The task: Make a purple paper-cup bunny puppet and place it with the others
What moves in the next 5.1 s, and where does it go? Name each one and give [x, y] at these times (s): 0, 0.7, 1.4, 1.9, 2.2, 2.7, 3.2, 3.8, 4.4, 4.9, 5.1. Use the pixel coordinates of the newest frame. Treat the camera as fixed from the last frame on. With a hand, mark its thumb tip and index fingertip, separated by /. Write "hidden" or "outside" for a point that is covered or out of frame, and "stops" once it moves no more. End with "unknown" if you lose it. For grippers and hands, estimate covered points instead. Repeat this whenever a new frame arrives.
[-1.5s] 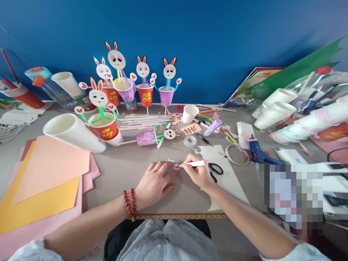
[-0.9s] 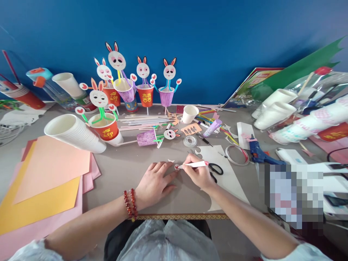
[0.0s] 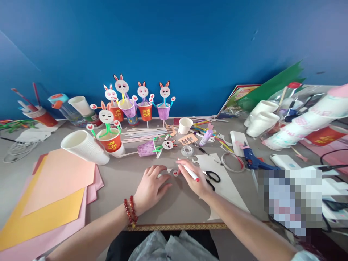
white marker with red end: [189, 171] [194, 170] [188, 175] [186, 182] stops
small white paper circle: [164, 173] [161, 181] [170, 186] stops
left hand: [169, 184]/[171, 177] [159, 181]/[161, 179] [164, 200]/[171, 191] [166, 202]/[172, 191] stops
right hand: [181, 166]/[177, 164] [183, 164]/[179, 163] [177, 177]/[182, 181] [176, 181]/[179, 186] stops

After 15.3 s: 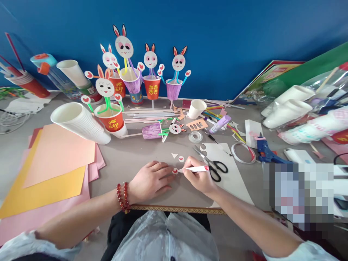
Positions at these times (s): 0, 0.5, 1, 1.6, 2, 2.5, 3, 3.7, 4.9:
white marker with red end: [194, 169] [193, 170] [196, 168] [208, 157] [220, 160] [221, 166] [237, 173] [215, 162] [216, 169]
purple paper-cup bunny puppet with green arms: [154, 130] [154, 130] [154, 130] [154, 130] [154, 130] [154, 130] [154, 130] [154, 130] [136, 150]
left hand: [171, 187]/[176, 177] [171, 187]/[176, 176] [171, 187]/[177, 176] [171, 184]/[176, 175] [167, 178]/[173, 171] [168, 157]/[172, 158] [184, 152]/[181, 156] [174, 164]/[176, 168] [139, 155]/[130, 133]
right hand: [184, 168]/[189, 174] [184, 168]/[188, 174] [185, 165]/[189, 171] [199, 153]/[197, 151] [207, 155]/[204, 156] [212, 161]/[211, 163] [232, 165]/[229, 170] [207, 157]/[201, 149] [206, 171]/[202, 165]

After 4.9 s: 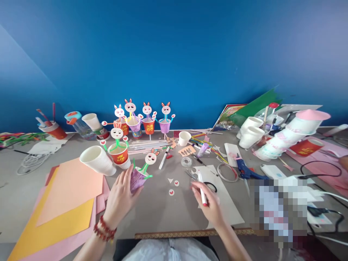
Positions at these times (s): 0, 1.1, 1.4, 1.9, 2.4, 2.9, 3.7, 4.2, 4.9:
white marker with red end: [202, 188] [179, 175] [186, 181] [191, 191] [191, 193] [195, 186] [178, 166] [177, 162] [177, 162]
purple paper-cup bunny puppet with green arms: [138, 178] [151, 173] [157, 175] [178, 176] [181, 178] [181, 180] [143, 179] [150, 180] [152, 180]
red marker cap: [169, 156] [166, 178] [165, 186] [167, 186] [174, 193] [193, 172] [178, 155] stops
left hand: [141, 183]/[134, 164] [169, 191]/[174, 179] [166, 188]/[168, 186] [169, 189]/[170, 187] [174, 194]/[175, 191] [175, 183]/[169, 173] [144, 175]/[137, 166] [153, 177]/[142, 164] [155, 184]/[147, 167]
right hand: [194, 191]/[191, 186] [172, 184]/[172, 177] [184, 182]/[175, 176] [188, 186]/[181, 191] [189, 186]/[185, 195] [192, 184]/[188, 173] [174, 170]/[176, 159] [163, 175]/[164, 174] [165, 176]/[165, 177]

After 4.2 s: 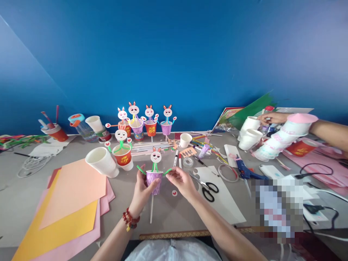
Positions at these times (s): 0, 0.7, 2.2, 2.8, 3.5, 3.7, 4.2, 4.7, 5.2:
purple paper-cup bunny puppet with green arms: [154, 181] [157, 180] [160, 185] [161, 186] [161, 186] [161, 187] [163, 188] [166, 190] [165, 193]
left hand: [157, 177]/[146, 165] [159, 184]/[151, 168] [165, 195]/[153, 169] [167, 200]/[156, 172] [167, 200]/[157, 172] [167, 200]/[157, 173] [168, 203]/[159, 174] [170, 205]/[161, 173] [156, 191]/[160, 172]
right hand: [167, 175]/[167, 174] [170, 176]/[169, 177] [180, 180]/[177, 181] [177, 175]/[175, 180] [172, 172]/[170, 172] [173, 173]/[172, 173] [173, 174]/[172, 174] [169, 175]/[169, 176] [170, 175]/[171, 180]

